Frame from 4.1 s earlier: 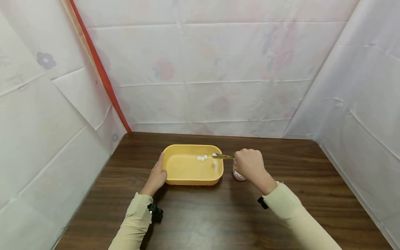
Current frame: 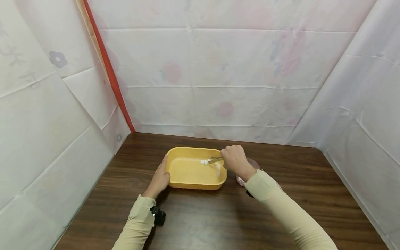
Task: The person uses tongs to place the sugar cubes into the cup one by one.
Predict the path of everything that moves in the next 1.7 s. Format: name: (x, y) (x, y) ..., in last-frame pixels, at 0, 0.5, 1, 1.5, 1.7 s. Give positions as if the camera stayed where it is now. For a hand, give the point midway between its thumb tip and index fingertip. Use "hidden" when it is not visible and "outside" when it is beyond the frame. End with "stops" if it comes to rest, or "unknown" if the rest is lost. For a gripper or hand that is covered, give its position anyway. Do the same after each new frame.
metal tongs: (216, 160) (217, 161) (220, 159) (238, 159) (249, 160)
white sugar cube: (209, 160) (209, 161) (211, 159) (224, 156) (234, 158)
right hand: (223, 161) (223, 161) (227, 161) (251, 163) (261, 165)

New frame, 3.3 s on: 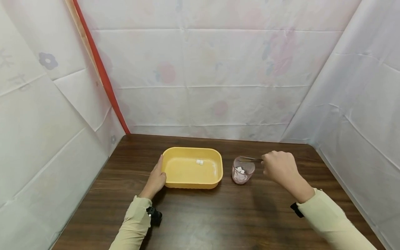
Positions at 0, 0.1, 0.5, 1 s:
metal tongs: (252, 160) (249, 156) (226, 155) (212, 159)
right hand: (262, 166) (259, 163) (235, 158) (219, 157)

